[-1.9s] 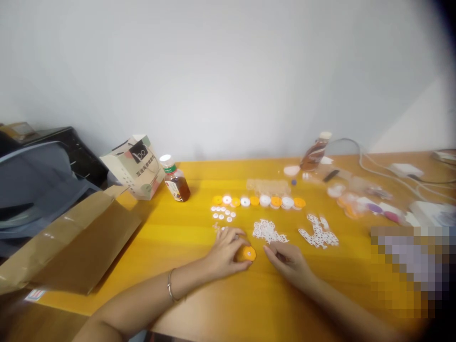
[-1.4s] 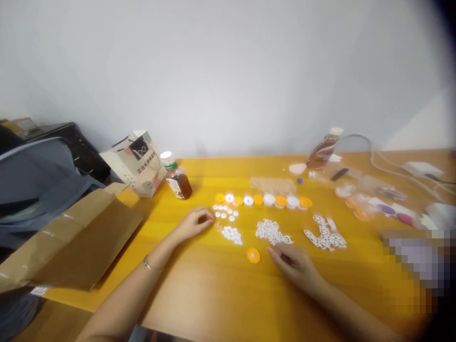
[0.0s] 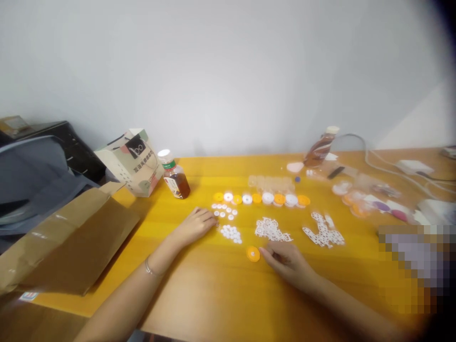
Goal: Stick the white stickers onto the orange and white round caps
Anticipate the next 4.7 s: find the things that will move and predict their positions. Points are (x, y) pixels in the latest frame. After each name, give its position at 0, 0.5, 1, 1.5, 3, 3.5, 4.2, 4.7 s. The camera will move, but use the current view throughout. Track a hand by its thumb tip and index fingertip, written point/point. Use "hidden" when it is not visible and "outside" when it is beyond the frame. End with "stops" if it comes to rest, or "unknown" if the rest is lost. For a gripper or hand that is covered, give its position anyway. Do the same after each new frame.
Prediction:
left hand: (213, 224)/(215, 223) (241, 236)/(240, 239) (251, 244)/(250, 248) (250, 249)/(256, 245) (253, 254)/(255, 251) (244, 264)/(253, 251) stops
right hand: (262, 249)/(278, 262) (254, 245)/(252, 248) (253, 245)/(255, 251) (255, 247)/(258, 252) (260, 259)/(254, 252) (259, 258)/(253, 253) (263, 263)/(250, 258) (262, 263)/(251, 256)

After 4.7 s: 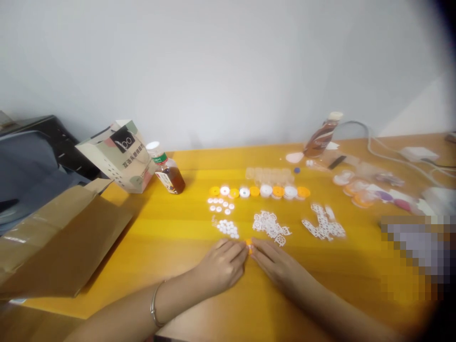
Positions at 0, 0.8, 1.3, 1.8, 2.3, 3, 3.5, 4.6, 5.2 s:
orange round cap: (249, 246) (250, 241) (246, 231) (252, 228) (252, 229) (251, 231) (250, 232) (248, 236) (253, 230)
left hand: (243, 262)/(252, 249) (246, 244)/(250, 240) (238, 232)/(242, 227) (232, 236)/(236, 231) (224, 232)/(228, 229) (228, 235)/(227, 232) (227, 233)/(227, 231) (235, 240)/(243, 237) (232, 237)/(241, 231)
right hand: (260, 258)/(248, 252) (256, 249)/(250, 245) (249, 235)/(248, 225) (258, 232)/(255, 222) (258, 234)/(255, 223) (256, 235)/(255, 225) (255, 237)/(254, 226) (252, 242)/(250, 230) (256, 236)/(256, 224)

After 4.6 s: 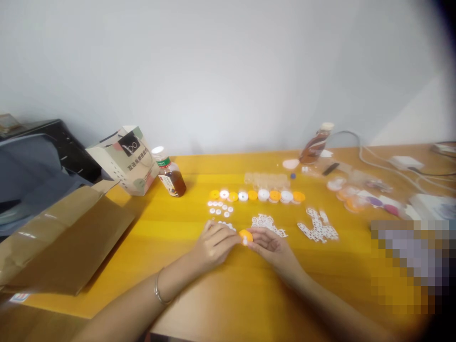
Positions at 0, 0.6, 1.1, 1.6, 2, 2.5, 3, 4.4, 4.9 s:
orange round cap: (246, 237) (250, 231) (249, 233) (249, 233) (249, 233) (248, 236) (245, 244) (243, 247) (243, 248)
tiny white round piece: (245, 241) (250, 235) (249, 237) (248, 237) (248, 237) (247, 240) (243, 249) (242, 251) (242, 252)
left hand: (233, 240)/(241, 238) (231, 238)/(239, 232) (230, 235)/(236, 233) (231, 237)/(236, 234) (232, 239)/(234, 238) (230, 238)/(231, 236) (236, 245)/(243, 241) (240, 238)/(240, 240) (243, 241)/(240, 243)
right hand: (249, 243)/(248, 231) (253, 237)/(253, 226) (253, 238)/(252, 227) (252, 238)/(251, 228) (253, 239)/(252, 228) (251, 240)/(251, 231) (247, 249)/(245, 239) stops

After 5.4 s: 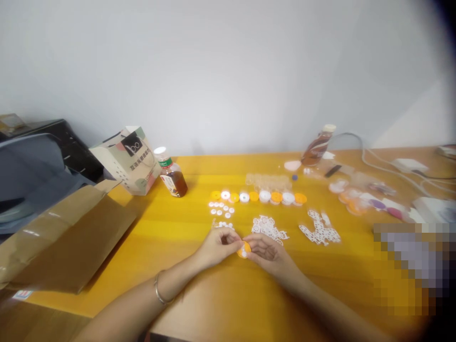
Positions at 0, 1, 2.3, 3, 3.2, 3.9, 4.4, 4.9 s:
orange round cap: (244, 249) (247, 251) (247, 252) (248, 253) (247, 250) (249, 240) stops
white round cap: (265, 196) (265, 196) (265, 196) (265, 196) (265, 196) (265, 196) (266, 196) (236, 208)
tiny white round piece: (244, 255) hidden hidden hidden hidden (251, 244) stops
tiny white round piece: (243, 247) (244, 248) (246, 248) hidden hidden (248, 236) stops
left hand: (244, 243)/(241, 245) (246, 247)/(243, 247) (247, 248)/(245, 249) (247, 247)/(244, 249) (247, 245)/(247, 246) (244, 219)/(244, 220) (271, 200)/(267, 195) (231, 206)/(236, 205)
right hand: (247, 253)/(244, 242) (246, 254)/(247, 243) (248, 254)/(252, 248) (248, 255)/(249, 255) (249, 251)/(250, 246) (250, 248)/(247, 232) stops

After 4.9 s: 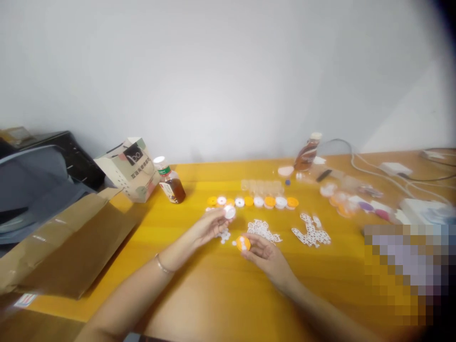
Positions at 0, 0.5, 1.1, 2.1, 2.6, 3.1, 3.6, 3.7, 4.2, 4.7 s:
white round cap: (229, 212) (231, 230) (239, 245) (238, 248) (239, 256) (247, 271) stops
white perforated plastic piece: hidden hidden hidden hidden hidden (302, 216) (282, 215) (268, 222) (249, 236) (250, 235)
left hand: (226, 210)/(230, 209) (230, 234)/(232, 223) (241, 255)/(244, 236) (241, 258)/(244, 242) (239, 264)/(245, 253) (245, 277)/(252, 265) (245, 265)/(246, 247) (240, 254)/(244, 242) (241, 240)/(248, 237) (247, 236)/(250, 238)
right hand: (243, 251)/(242, 236) (246, 248)/(244, 233) (243, 253)/(240, 239) (245, 254)/(246, 238) (263, 234)/(261, 226) (300, 215)/(310, 219) (280, 217)/(288, 223) (268, 224)/(272, 230) (249, 237)/(250, 245) (251, 236)/(251, 243)

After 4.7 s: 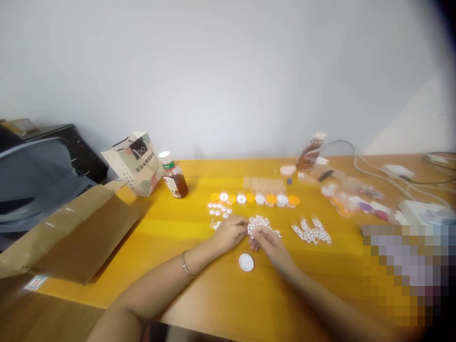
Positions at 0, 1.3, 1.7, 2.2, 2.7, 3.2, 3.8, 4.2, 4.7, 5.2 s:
white perforated plastic piece: (252, 230) (247, 232) (246, 234) (245, 234) (246, 234) (247, 234) (246, 236) (246, 237) (246, 238) (242, 246)
small white plastic piece: hidden (241, 230) (243, 231) (242, 231) (245, 233) (245, 233) (246, 233) (245, 235) (245, 235) (242, 246)
left hand: (249, 231)/(252, 233) (244, 235)/(246, 225) (246, 236)/(249, 228) (246, 235)/(248, 226) (245, 237)/(250, 228) (245, 237)/(251, 228) (244, 231)/(248, 228) (247, 234)/(248, 233) (245, 233)/(247, 230) (250, 235)/(256, 229)
right hand: (253, 230)/(252, 237) (250, 234)/(248, 242) (248, 237)/(243, 240) (249, 237)/(242, 239) (247, 237)/(243, 246) (247, 238)/(244, 247) (247, 238)/(245, 249) (246, 239)/(246, 251) (250, 238)/(246, 237) (245, 250)/(245, 249)

